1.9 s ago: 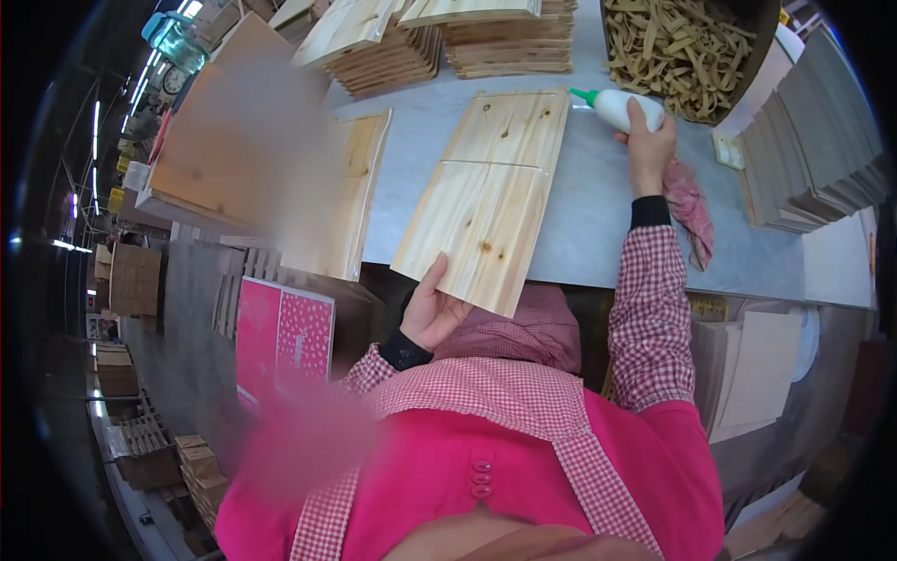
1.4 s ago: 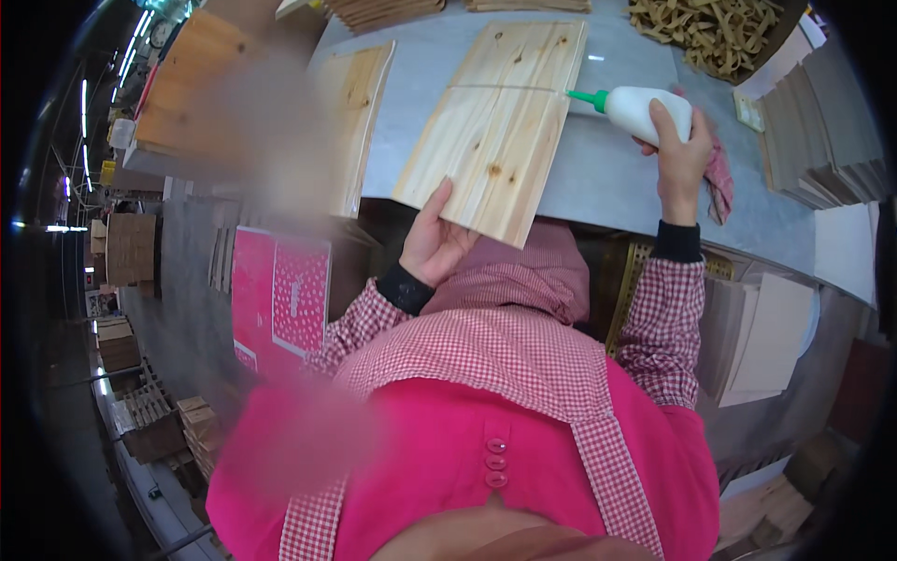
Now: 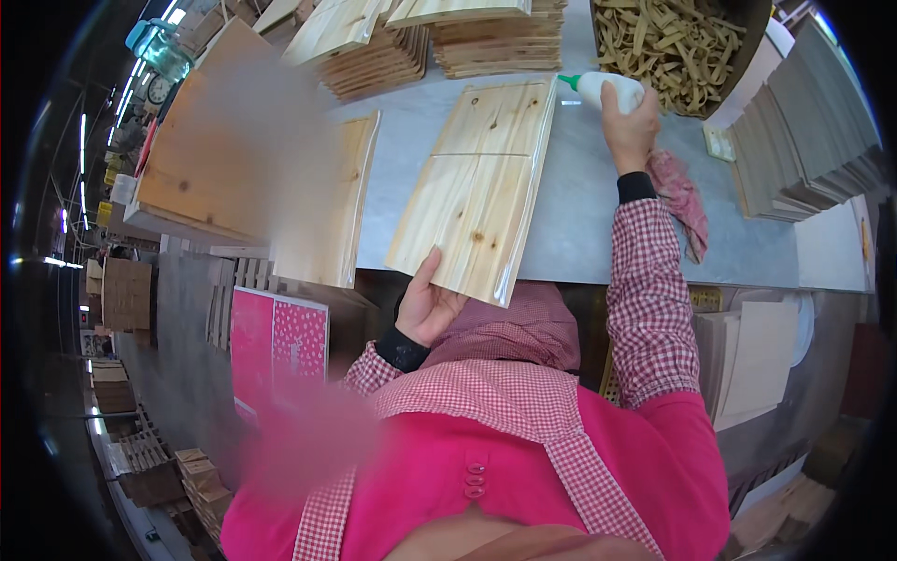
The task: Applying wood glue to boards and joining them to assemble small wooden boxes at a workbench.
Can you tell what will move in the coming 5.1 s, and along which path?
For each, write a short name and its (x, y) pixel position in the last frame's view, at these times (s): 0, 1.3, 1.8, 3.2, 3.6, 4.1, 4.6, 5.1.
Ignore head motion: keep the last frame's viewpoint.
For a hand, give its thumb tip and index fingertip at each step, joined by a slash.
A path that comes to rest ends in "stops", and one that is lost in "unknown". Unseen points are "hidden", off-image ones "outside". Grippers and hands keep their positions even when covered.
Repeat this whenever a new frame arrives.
white glue bottle with green nozzle: (605, 91) hidden hidden (726, 181) stops
grooved pine board: (479, 185) (369, 224) (256, 276) (434, 160) (423, 146) (437, 145) (410, 173) (402, 167)
grooved pine board: (462, 10) outside outside (533, 195) stops
small thin plywood panel: (757, 358) (757, 358) (757, 358) (757, 358) (757, 358) (757, 358) (745, 336) (681, 168)
left hand: (432, 250)/(460, 240) (383, 290)/(401, 259) (296, 321)/(298, 283) (448, 242)/(446, 231) (429, 242)/(418, 218) (433, 232)/(432, 216) (424, 235)/(425, 229) (435, 241)/(439, 241)
right hand: (605, 88)/(636, 86) (510, 30)/outside (476, 16)/outside (525, 273)/(502, 238) (597, 186)/(608, 160) (660, 199)/(688, 185) (710, 381)/(731, 358) (749, 181)/(746, 177)

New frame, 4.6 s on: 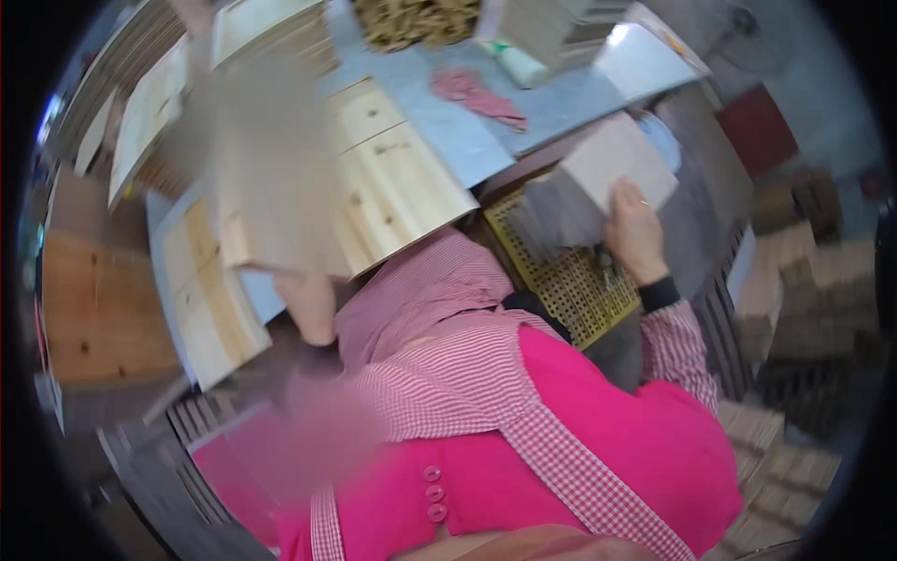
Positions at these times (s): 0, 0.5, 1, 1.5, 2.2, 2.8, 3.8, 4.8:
grooved pine board: (273, 189) (259, 184) (263, 168) (267, 162) (275, 147) (295, 166) (294, 175) (294, 175)
small thin plywood panel: (617, 161) (483, 64) (329, 61) (326, 67) (324, 66) (327, 55) stops
large thin plywood panel: hidden hidden hidden hidden hidden hidden outside (390, 89)
left hand: (309, 244)/(307, 241) (321, 240)/(324, 242) (327, 251)/(311, 241) (329, 250)/(317, 239) (345, 259)/(319, 240) (346, 278)/(334, 265) (472, 194)/(474, 174) (400, 293)/(390, 272)
right hand: (616, 214)/(619, 185) (543, 44)/(539, 43) (365, 33)/(366, 28) (341, 53)/(348, 34) (331, 52)/(339, 33) outside outside (421, 75)/(427, 44)

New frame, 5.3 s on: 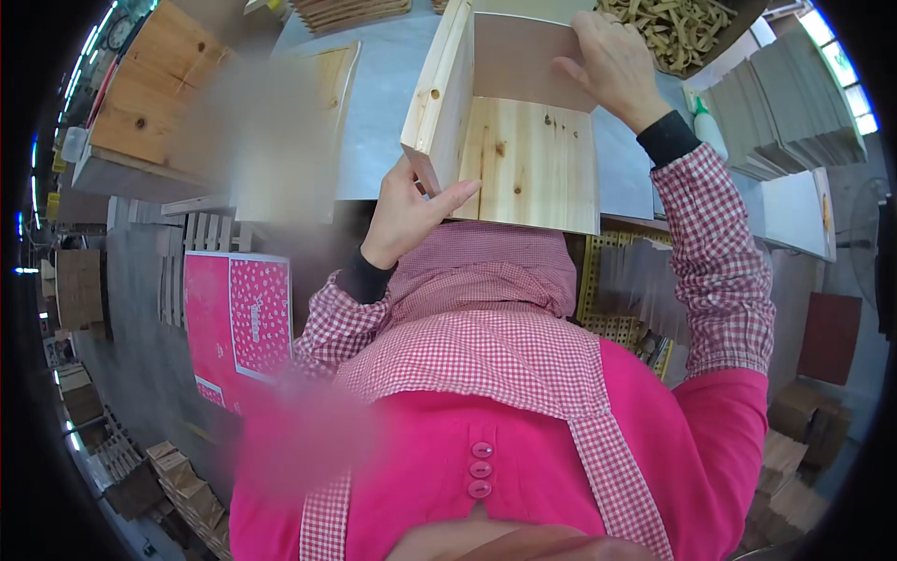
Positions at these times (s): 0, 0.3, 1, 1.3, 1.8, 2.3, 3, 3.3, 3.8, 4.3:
grooved pine board: (446, 91) (446, 76) (450, 69) (451, 57) (451, 85) (451, 85) (451, 85) (422, 84) (394, 100) (404, 92)
grooved pine board: outside outside outside outside outside outside (791, 142) (703, 155) (680, 130) (679, 119)
left hand: (468, 185)/(443, 183) (461, 183)/(436, 191) (454, 192)/(440, 170) (456, 194)/(444, 168) (314, 4)/(343, 5) outside outside outside outside outside
right hand: (566, 57)/(583, 33) (561, 48)/(579, 24) (561, 56)/(575, 30) (559, 57)/(570, 29) (591, 41)/outside (538, 86)/(562, 36) (730, 216)/(757, 204) (666, 220)/(686, 202) (635, 197)/(641, 212) (630, 203)/(637, 190)

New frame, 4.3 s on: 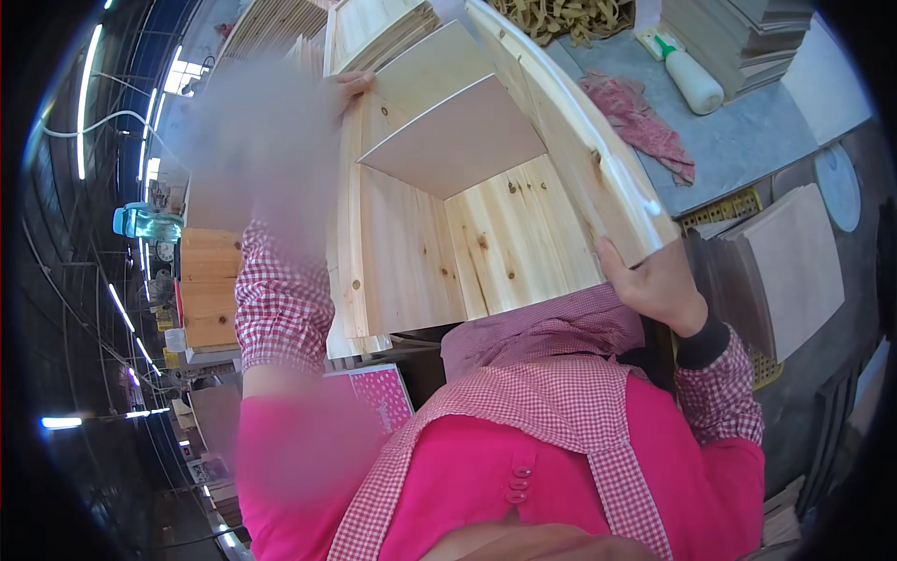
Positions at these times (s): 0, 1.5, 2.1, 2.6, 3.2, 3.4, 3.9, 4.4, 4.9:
grooved pine board: (392, 224) (431, 208) (431, 208) (431, 208) (431, 208) (431, 208) (431, 208) (431, 208) (415, 223)
grooved pine board: (572, 140) (423, 255) (400, 287) (658, 107) (589, 264) stops
grooved pine board: (353, 342) (353, 342) (353, 342) (353, 342) (312, 332) (329, 312) (206, 339) (263, 191) (377, 199)
left hand: (372, 74)/(379, 78) (408, 124)/(406, 118) (415, 123)/(409, 101) (428, 206)/(435, 184) (363, 339)/(351, 345) (352, 332)/(370, 316) (303, 311)/(261, 296) (390, 218)/(367, 191) (397, 311)/(347, 263)
right hand: (607, 244)/(614, 220) (577, 78)/(547, 102) (567, 83)/(543, 106) (684, 188)/(672, 180) (704, 161)/(697, 152) (708, 174)/(673, 138) (559, 291)/(540, 236) (432, 176)/(340, 161) (528, 211)/(443, 192)

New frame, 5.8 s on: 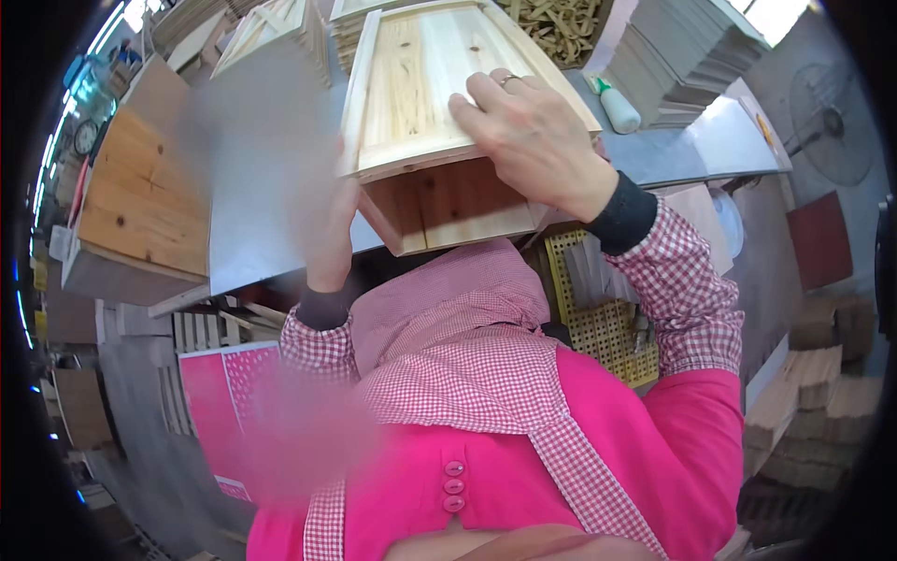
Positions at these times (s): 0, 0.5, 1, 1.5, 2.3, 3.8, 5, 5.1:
tan rubber band: hidden hidden hidden hidden outside (468, 242) (414, 141) (416, 145)
left hand: (347, 180)/(337, 142) (332, 187)/(326, 152) (308, 208)/(305, 165) (298, 262)/(299, 237) (354, 119)/(303, 27) (369, 260)/(370, 244) (557, 162)/(585, 120) (557, 165)/(581, 130)
right hand: (498, 127)/(470, 108) (576, 158)/(581, 106) (580, 60)/(580, 48) (502, 76)/(501, 77) (497, 2)/outside (591, 204)/(598, 206) (565, 160)/(562, 150) (570, 139)/(569, 133)

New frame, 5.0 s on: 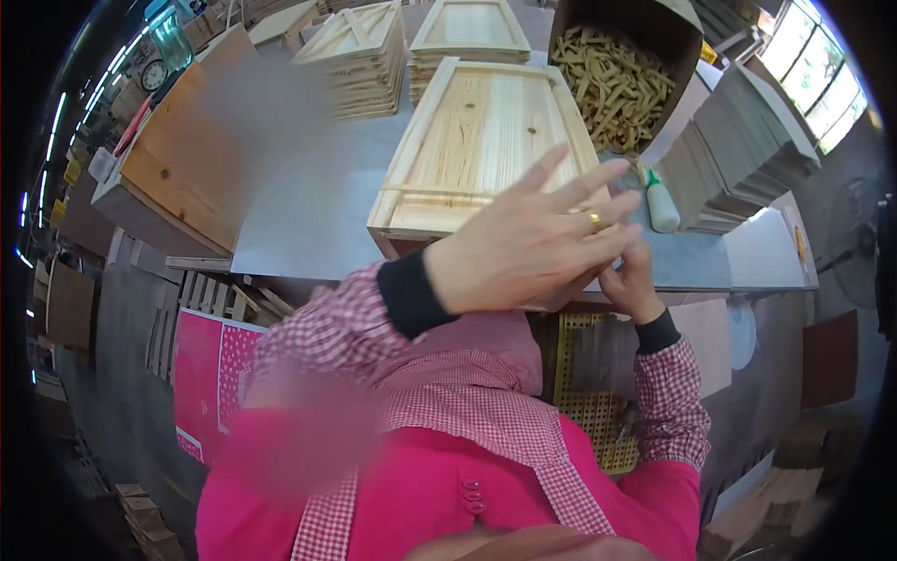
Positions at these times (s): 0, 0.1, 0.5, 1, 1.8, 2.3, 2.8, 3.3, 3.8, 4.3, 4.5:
tan rubber band: (462, 192) (463, 197) (499, 151) (505, 141) stops
tan rubber band: hidden hidden hidden hidden hidden (594, 150) (476, 324) (488, 203) (477, 298) (503, 220) (503, 220)
left hand: (583, 259)/(618, 227) (584, 259)/(615, 232) (606, 262)/(617, 246) (399, 238)/(379, 198) (383, 246)/(384, 210) (360, 245)/(352, 208) (485, 309)/(488, 261) (355, 270)/(331, 258) (379, 306)/(395, 283) (353, 248)/(355, 229) (391, 105)/(405, 117)
right hand: (595, 251)/(595, 241) (606, 231)/(606, 226) (582, 142)/(581, 144) (497, 141)/(495, 124) (623, 77)/(632, 82) (635, 140)/(636, 141) (499, 350)/(498, 337) (666, 255)/(678, 264) (585, 299)/(592, 300) (623, 276)/(624, 256) (618, 131)/(604, 129)

